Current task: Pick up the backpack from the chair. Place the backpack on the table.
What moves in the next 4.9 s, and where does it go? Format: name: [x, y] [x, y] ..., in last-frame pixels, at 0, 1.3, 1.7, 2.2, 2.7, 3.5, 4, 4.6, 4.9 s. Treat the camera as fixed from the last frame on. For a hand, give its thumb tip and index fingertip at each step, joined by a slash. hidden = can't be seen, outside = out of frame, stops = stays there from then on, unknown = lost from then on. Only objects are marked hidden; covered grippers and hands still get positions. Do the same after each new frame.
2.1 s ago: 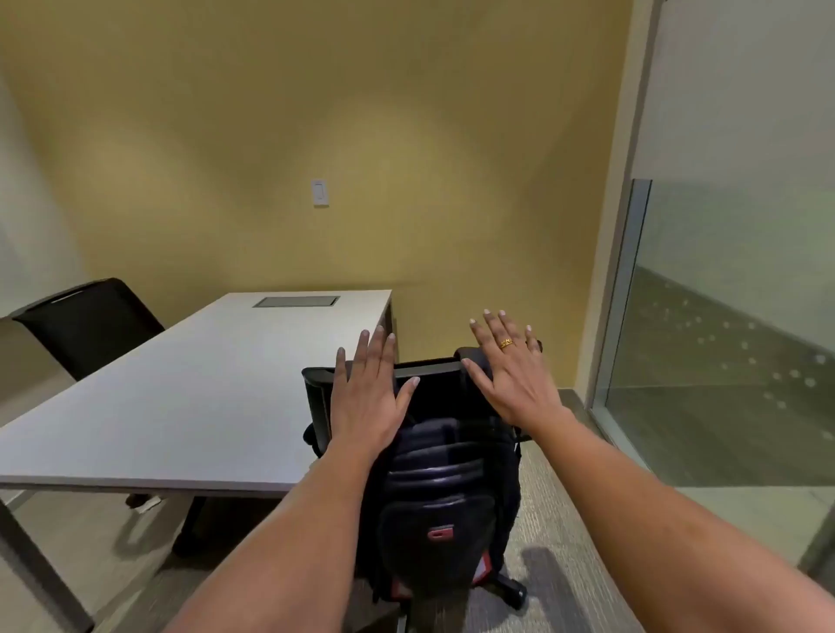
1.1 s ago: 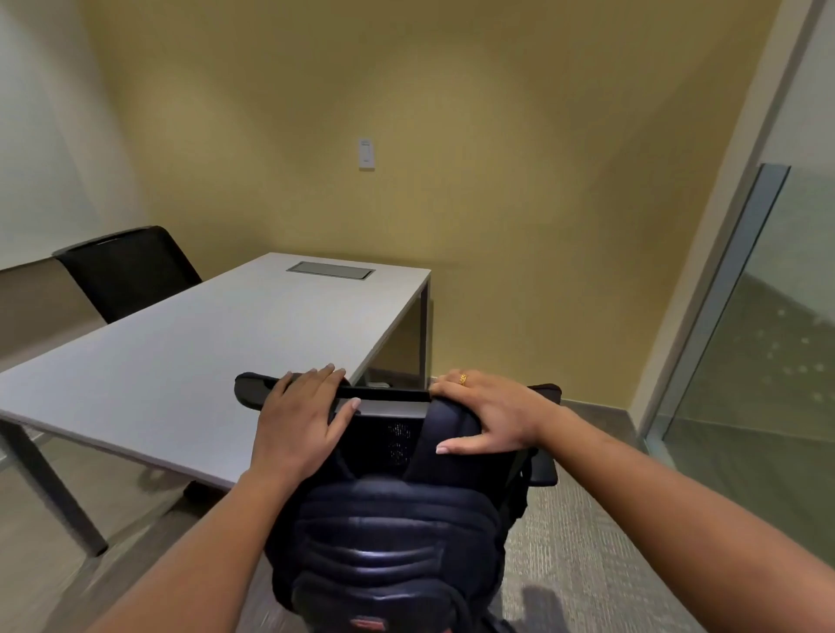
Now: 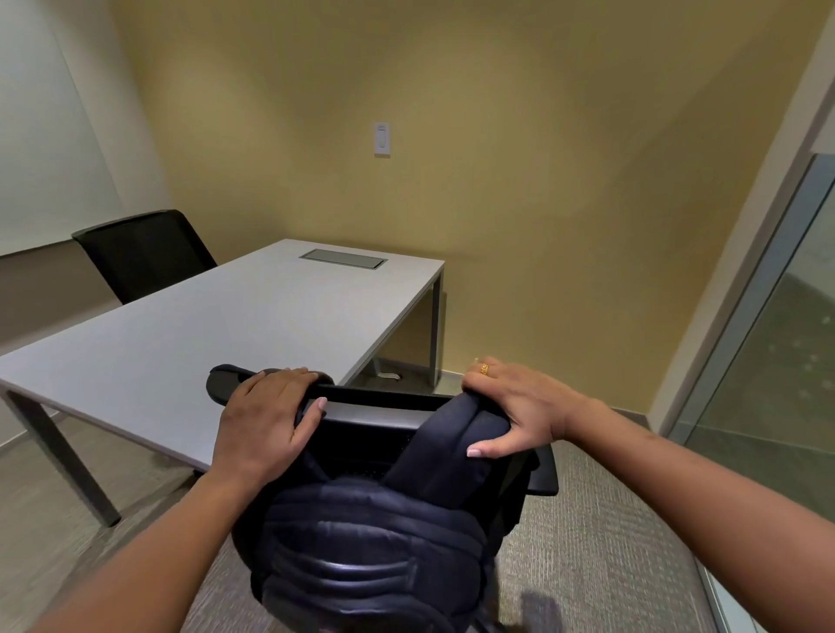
black backpack with red logo: [368, 555] [376, 558] [363, 581] [319, 577] [283, 590] outside outside outside outside
left hand: [318, 397]/[314, 385] [328, 395]/[320, 381] [298, 473]/[330, 389] [213, 433]/[276, 366] [150, 447]/[200, 395] outside/[286, 523] outside unknown
right hand: [464, 446]/[477, 399] [496, 462]/[521, 408] [474, 482]/[517, 421] [397, 474]/[476, 424] [311, 445]/[423, 398] unknown

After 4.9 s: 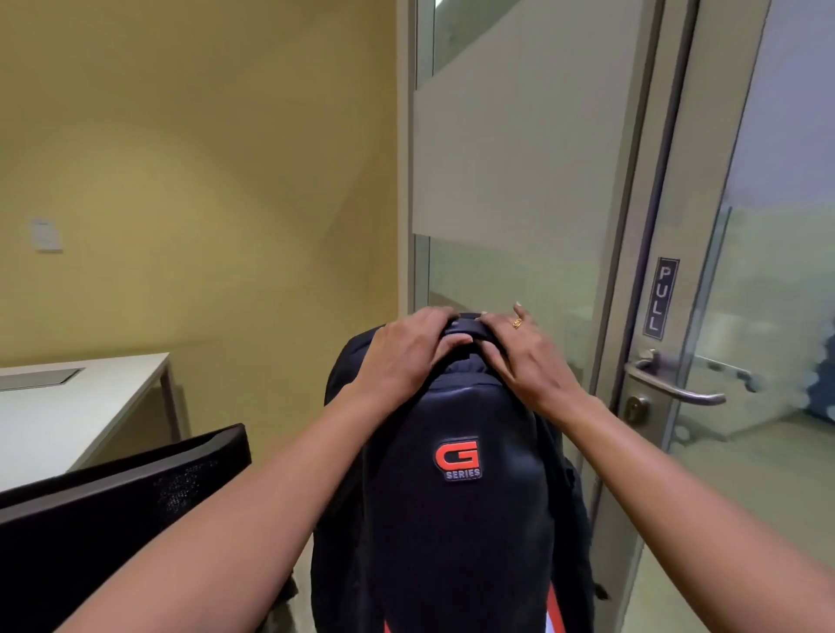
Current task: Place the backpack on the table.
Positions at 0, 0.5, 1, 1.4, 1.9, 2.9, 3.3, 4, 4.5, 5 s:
black backpack with red logo: [454, 496] [418, 392] [395, 344] [377, 322] [322, 305] [198, 287] [123, 278] [83, 291] [78, 295] [70, 296]
left hand: [465, 331]/[451, 310] [416, 298]/[403, 270] [394, 275]/[384, 255] [363, 267]/[352, 252] [310, 258]/[301, 255] [171, 239]/[157, 236] [98, 227]/[82, 224] [57, 253]/[38, 247] [43, 257]/[19, 251] [53, 254]/[29, 247]
right hand: [482, 342]/[484, 320] [428, 304]/[446, 295] [404, 277]/[406, 261] [373, 268]/[371, 253] [319, 260]/[317, 252] [178, 240]/[174, 235] [104, 228]/[97, 223] [61, 255]/[51, 246] [50, 256]/[37, 248] [39, 256]/[19, 250]

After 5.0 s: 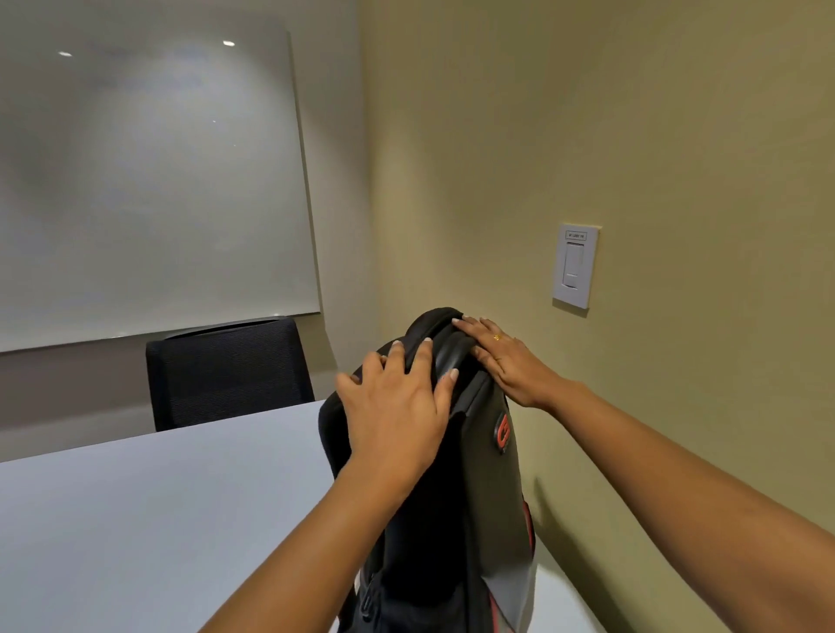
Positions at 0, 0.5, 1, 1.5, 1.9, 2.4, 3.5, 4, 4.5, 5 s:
black backpack with red logo: [437, 496] [444, 519] [450, 514] [485, 503] [514, 485] [520, 486] [549, 482] [532, 480] [515, 491] [533, 491]
left hand: [448, 366]/[424, 327] [467, 340]/[467, 316] [451, 338]/[462, 319] [457, 344]/[461, 316] [510, 337]/[497, 315] [556, 348]/[539, 314] [580, 400]/[564, 357] [461, 366]/[453, 371] [438, 365]/[437, 390] [485, 450]/[455, 417]
right hand: [469, 342]/[456, 315] [465, 384]/[507, 354] [395, 420]/[486, 348] [494, 437]/[509, 347] [576, 404]/[540, 341] [588, 391]/[581, 354] [596, 399]/[604, 358] [540, 429]/[591, 415] [505, 437]/[491, 456] [513, 472]/[511, 473]

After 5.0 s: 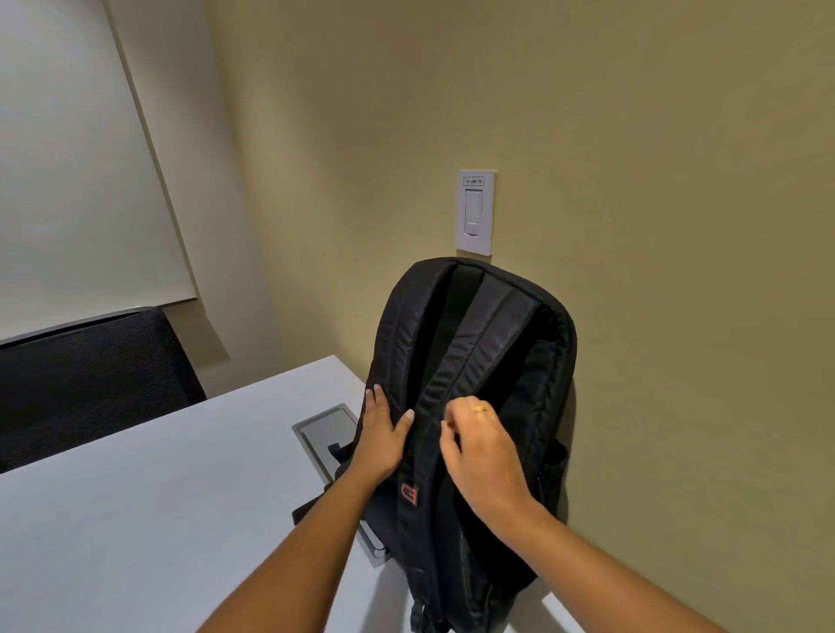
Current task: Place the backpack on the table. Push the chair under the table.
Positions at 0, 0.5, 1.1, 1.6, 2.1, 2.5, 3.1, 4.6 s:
black backpack with red logo: [463, 437] [465, 433] [468, 428] [462, 434] [451, 415] stops
left hand: [411, 409]/[376, 383] [440, 413]/[405, 388] [442, 424]/[407, 393] [428, 496]/[401, 459] [415, 561]/[384, 507] outside/[411, 590] outside unknown
right hand: [444, 424]/[443, 425] [446, 428]/[446, 374] [451, 426]/[453, 373] [442, 499]/[442, 441] [451, 554]/[459, 486] outside/[514, 571] outside unknown

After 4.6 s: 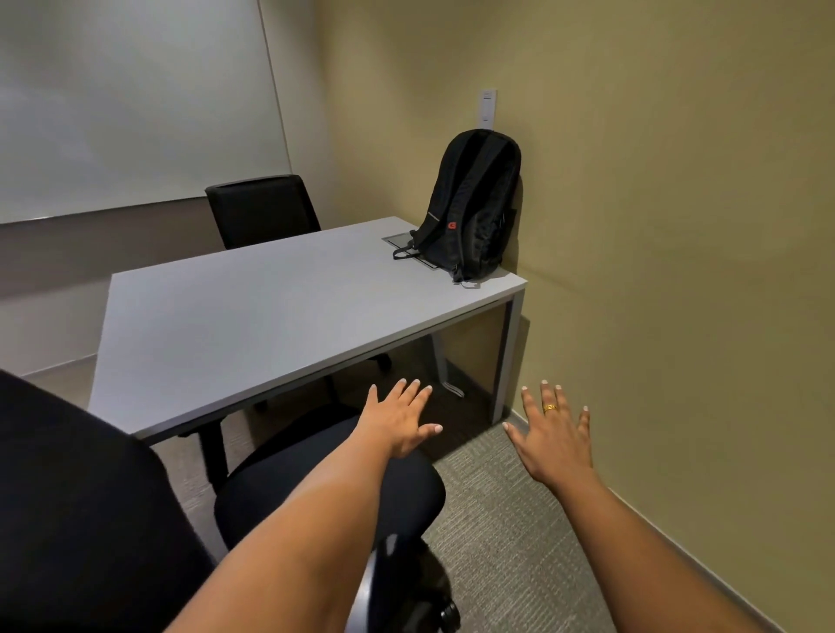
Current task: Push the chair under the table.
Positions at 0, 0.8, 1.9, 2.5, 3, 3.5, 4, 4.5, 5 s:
black mesh office chair: [157, 542] [157, 542] outside outside outside outside outside outside [137, 498]
left hand: [439, 422]/[428, 380] [270, 421]/[289, 366] outside outside outside outside outside outside [134, 391]/[160, 333]
right hand: [504, 415]/[525, 379] [314, 451]/[365, 410] outside outside outside outside outside outside/[65, 402] [202, 380]/[242, 329]

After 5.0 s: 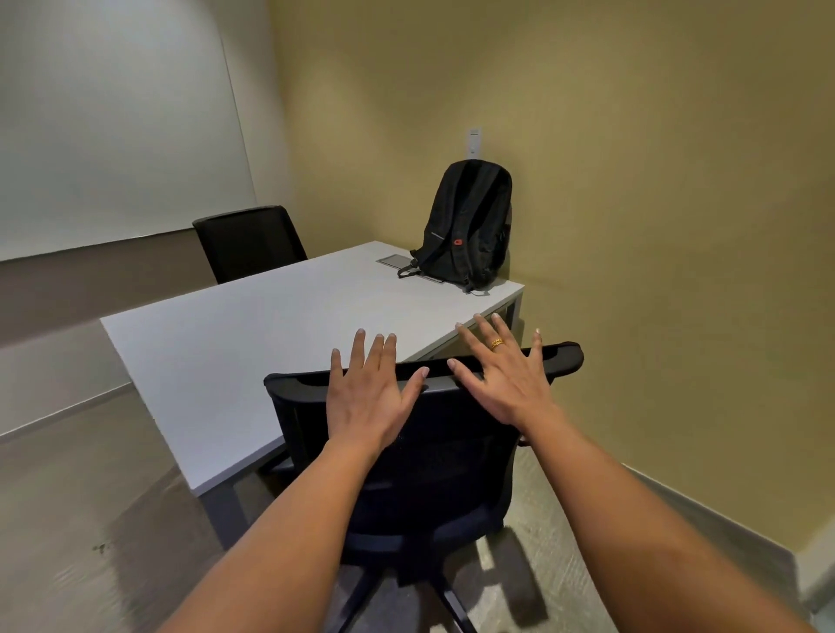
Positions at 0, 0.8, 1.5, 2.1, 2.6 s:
black mesh office chair: [417, 463] [493, 364] [495, 319] [494, 303] [498, 304]
left hand: [423, 367]/[388, 329] [477, 297]/[439, 281] [481, 266]/[445, 258] [474, 258]/[442, 251] [474, 260]/[443, 252]
right hand: [451, 358]/[459, 317] [489, 292]/[482, 267] [485, 263]/[475, 243] [483, 254]/[468, 239] [486, 255]/[470, 239]

